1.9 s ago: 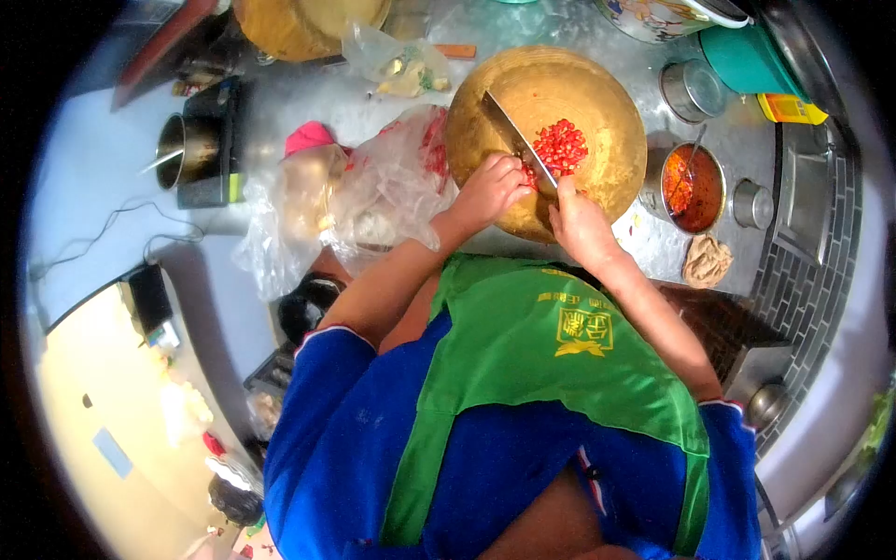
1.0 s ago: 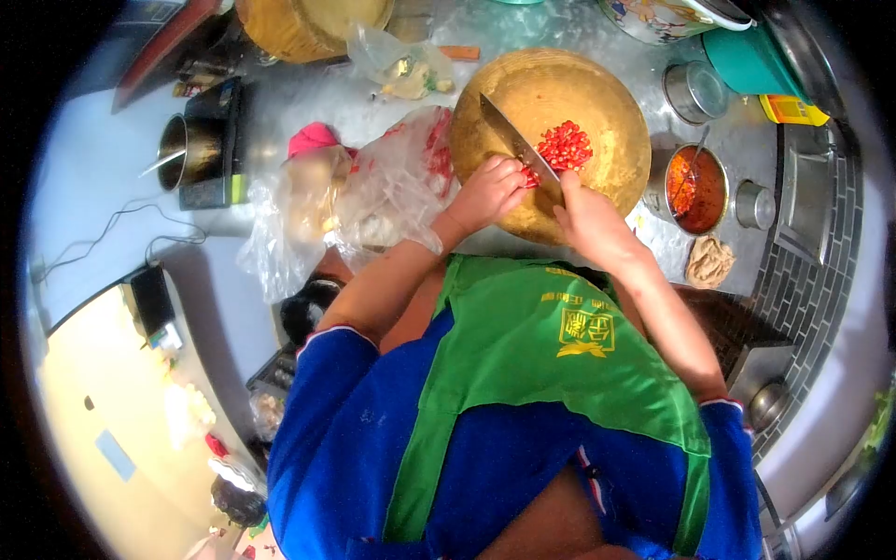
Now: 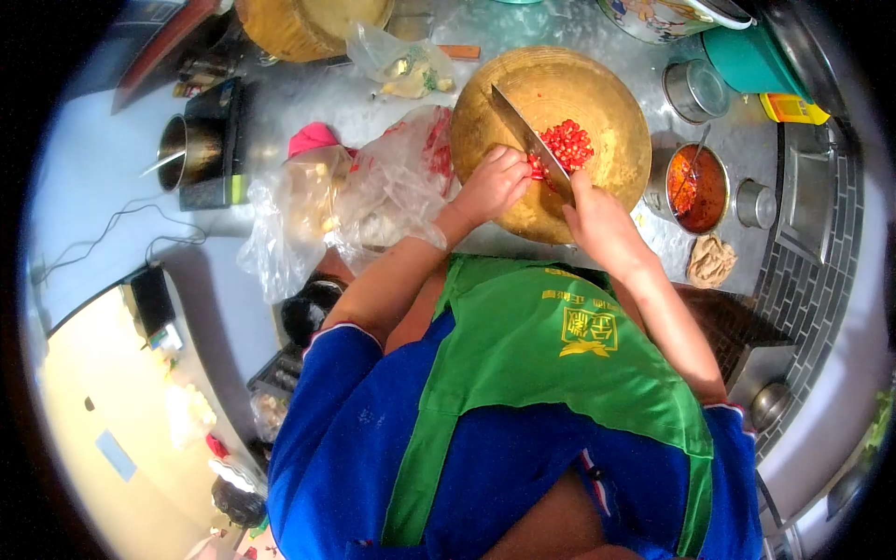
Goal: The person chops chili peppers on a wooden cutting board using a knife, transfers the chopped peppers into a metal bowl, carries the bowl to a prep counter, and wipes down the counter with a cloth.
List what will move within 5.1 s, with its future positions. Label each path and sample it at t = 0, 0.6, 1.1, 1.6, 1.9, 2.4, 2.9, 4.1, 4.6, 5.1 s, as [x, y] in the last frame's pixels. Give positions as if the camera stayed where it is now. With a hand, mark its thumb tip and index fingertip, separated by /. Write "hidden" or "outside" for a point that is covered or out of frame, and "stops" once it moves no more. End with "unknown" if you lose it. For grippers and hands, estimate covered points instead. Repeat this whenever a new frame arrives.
steel cleaver with wooden handle: [531, 140] [536, 139] [532, 143] [533, 149] [530, 144] [521, 148] [525, 146] [505, 151] [601, 146] [616, 214]
left hand: [528, 183]/[527, 173] [531, 182]/[529, 174] [530, 180]/[529, 172] [526, 178]/[526, 171] [523, 182]/[521, 175] [511, 184]/[512, 178] [504, 184]/[504, 179] [501, 185]/[503, 179] [523, 172]/[525, 156] [580, 151]/[581, 126]
right hand: [574, 206]/[580, 194] [574, 205]/[583, 193] [563, 214]/[575, 197] [567, 215]/[576, 201] [560, 211]/[572, 196] [559, 211]/[567, 195] [562, 211]/[571, 193] [542, 216]/[551, 199] [604, 210]/[610, 199] [596, 259]/[600, 257]

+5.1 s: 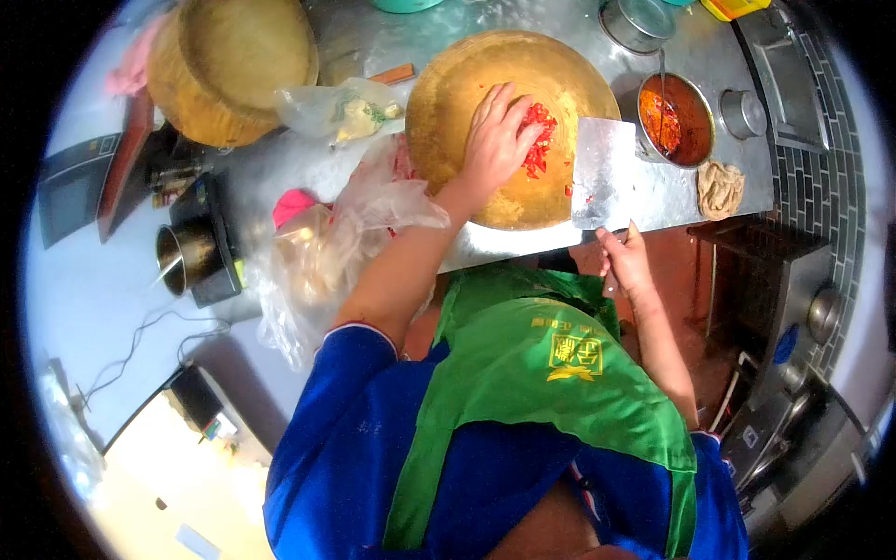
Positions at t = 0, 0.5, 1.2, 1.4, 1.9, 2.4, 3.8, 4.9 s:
steel cleaver with wooden handle: [603, 176] [556, 169] [604, 159] [661, 158] [695, 173] [726, 163] [564, 78] [564, 78]
chopped red chili peppers: [536, 139] [530, 143] [604, 119] [669, 121] stops
clear plastic bag of red chilies: [385, 210] [385, 210] [385, 210] [385, 210] [385, 210] [385, 210] [355, 238] [415, 226]
handful of red chili peppers: hidden hidden hidden hidden hidden hidden [321, 253] [398, 209]
left hand: [538, 127]/[530, 101] [554, 162]/[544, 126] [644, 139]/[641, 118] [696, 133]/[689, 118] [705, 100]/[699, 97] [694, 96]/[695, 84] [356, 253]/[352, 240] [401, 220]/[388, 187]
right hand: [598, 230]/[602, 226] [550, 223]/[556, 215] [616, 219]/[616, 211] [685, 200]/[685, 200] [717, 222]/[718, 225] [730, 231]/[732, 228] [311, 215]/[308, 215] [392, 206]/[382, 201]

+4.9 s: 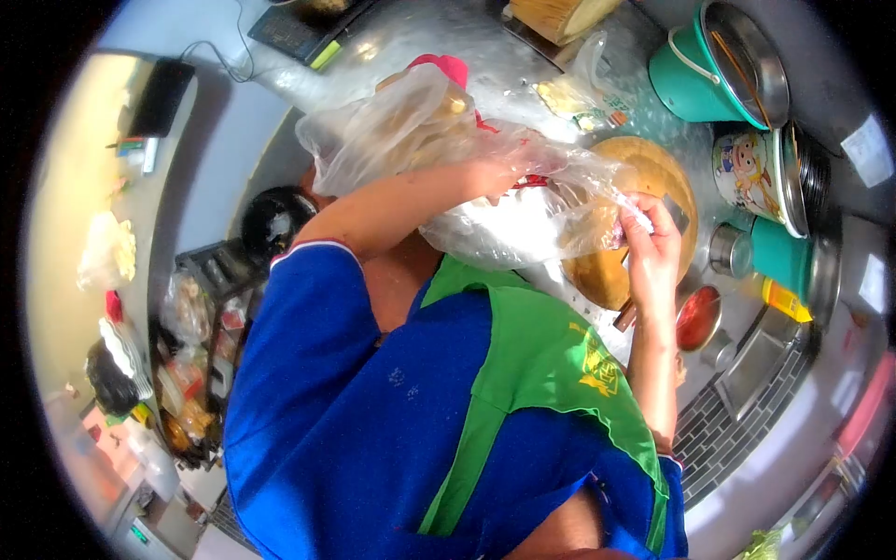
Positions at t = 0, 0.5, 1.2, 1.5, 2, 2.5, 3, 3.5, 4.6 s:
steel cleaver with wooden handle: [676, 218] [676, 218] [676, 218] [676, 218] [676, 218] [676, 218] [676, 218] [663, 260] [659, 258]
clear plastic bag of red chilies: [525, 203] [529, 206] [531, 204] [535, 204] [521, 199] [512, 176] [524, 163] stops
handful of red chili peppers: [529, 179] [536, 176] [533, 162] [547, 162] [538, 163] [543, 186] [646, 269] [634, 235] [626, 228]
left hand: [521, 188]/[545, 162] [553, 178]/[561, 173] [561, 163]/[562, 156] [552, 159]/[555, 151] [532, 174]/[536, 164] [553, 213]/[562, 202] [657, 283]/[664, 269] [620, 251]/[642, 245] [609, 215]/[626, 218]
right hand: [624, 212]/[619, 200] [624, 220]/[620, 206] [628, 219]/[624, 208] [614, 217]/[609, 209] [637, 188]/[634, 176] [620, 192]/[624, 177] [631, 282]/[648, 281] [647, 323]/[657, 321] [637, 318]/[650, 316]

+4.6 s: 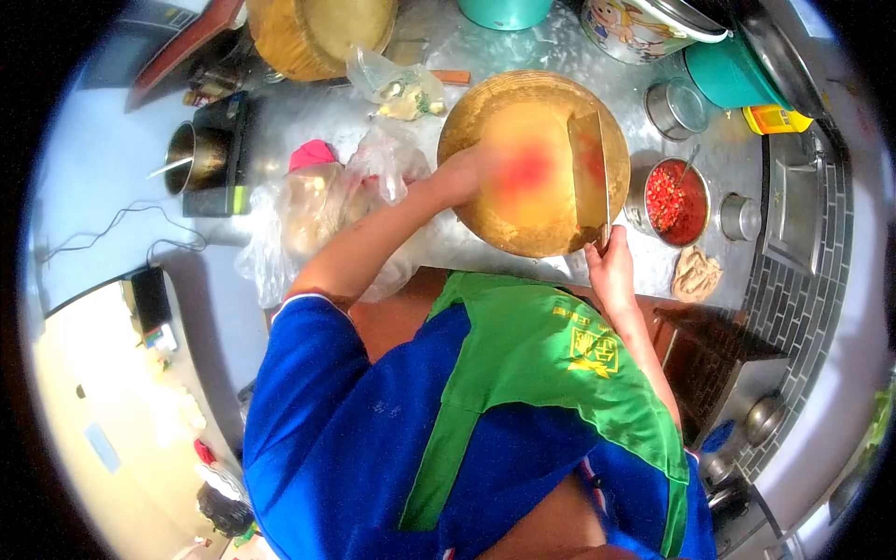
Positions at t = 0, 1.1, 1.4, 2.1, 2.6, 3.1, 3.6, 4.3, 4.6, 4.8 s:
steel cleaver with wooden handle: [589, 171] [587, 174] [586, 172] [581, 160] [586, 156] [567, 151] [560, 151] stops
handful of red chili peppers: [521, 171] [548, 162] [550, 169] [536, 169] [549, 169] [547, 165] [544, 160] stops
left hand: [493, 172]/[512, 162] [546, 183]/[557, 145] [548, 193]/[557, 157] [525, 199]/[553, 156] [551, 188]/[558, 156] [543, 183]/[545, 153] [543, 180]/[544, 165] stops
right hand: [590, 247]/[605, 237] [592, 244]/[607, 237] [586, 244]/[601, 232] [581, 223]/[597, 214] [584, 224]/[600, 215] [573, 227]/[589, 213] [574, 227]/[589, 214] [590, 218]/[596, 203] [583, 212]/[592, 197] [574, 216]/[585, 206]

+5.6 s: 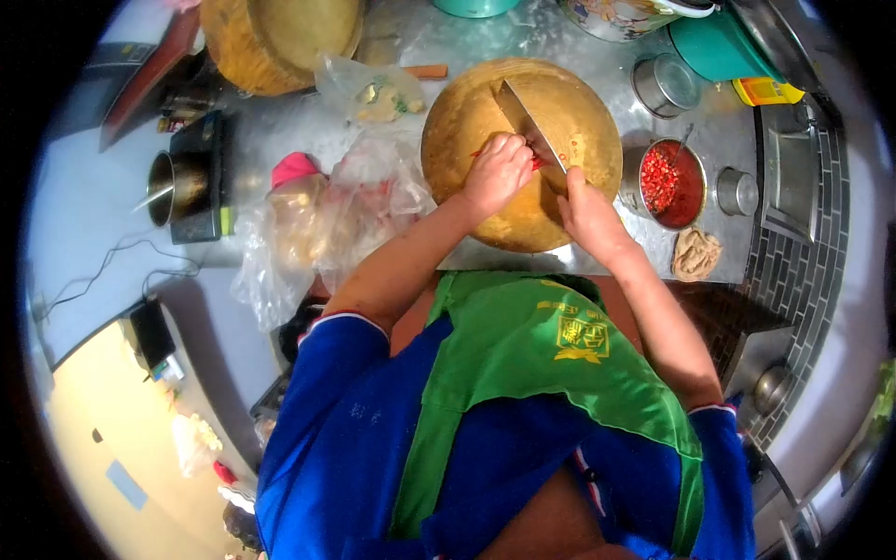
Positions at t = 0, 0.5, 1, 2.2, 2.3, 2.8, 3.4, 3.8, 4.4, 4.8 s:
steel cleaver with wooden handle: [531, 130] [528, 127] [525, 128] [517, 128] [518, 129] [518, 130] [518, 130] [515, 133] [507, 133] [507, 134]
left hand: [531, 165]/[528, 156] [529, 172]/[527, 160] [522, 177]/[522, 167] [520, 177]/[519, 166] [522, 177]/[519, 165] [522, 188]/[515, 174] [514, 183]/[512, 170] [513, 180]/[511, 169] [511, 181]/[508, 171] [511, 184]/[508, 177]
right hand: [563, 198]/[572, 184] [561, 196]/[568, 179] [559, 196]/[566, 179] [554, 195]/[559, 178] [554, 197]/[559, 185] [554, 198]/[559, 186] [551, 197]/[560, 182] [559, 203]/[564, 184] [545, 199]/[553, 185] [543, 202]/[550, 188]

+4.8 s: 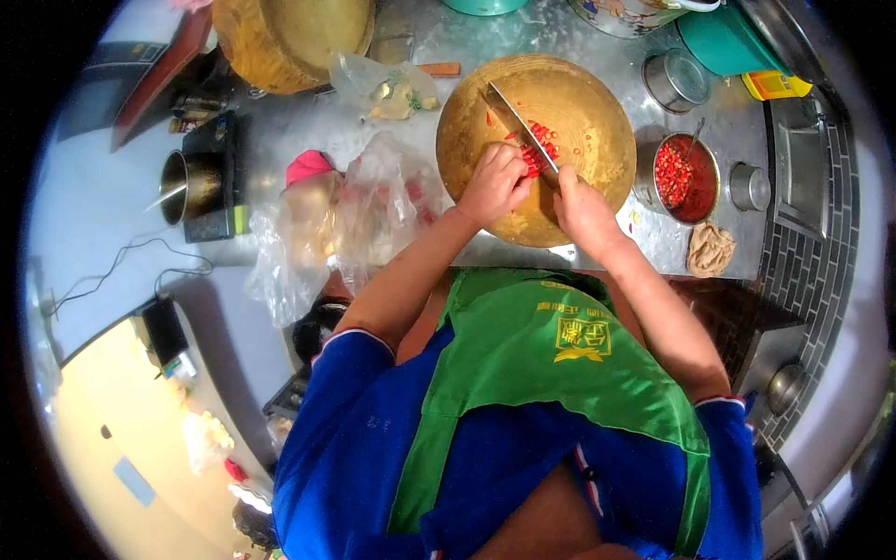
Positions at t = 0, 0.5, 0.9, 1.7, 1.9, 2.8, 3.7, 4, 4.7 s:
steel cleaver with wooden handle: [522, 129] [517, 133] [516, 134] [511, 134] [511, 133] [499, 136] [506, 137] [503, 139] [500, 143]
left hand: [527, 178]/[524, 172] [524, 178]/[522, 173] [523, 176]/[520, 171] [518, 180]/[516, 177] [519, 178]/[516, 174] [514, 183]/[511, 178] [508, 191]/[504, 182] [509, 186]/[505, 177] [508, 186]/[505, 175]
right hand: [560, 196]/[566, 182] [562, 200]/[564, 187] [554, 199]/[561, 185] [557, 200]/[559, 188] [550, 196]/[558, 182] [546, 202]/[547, 190] [546, 198]/[554, 184] [554, 204]/[558, 192] [549, 208]/[556, 194]

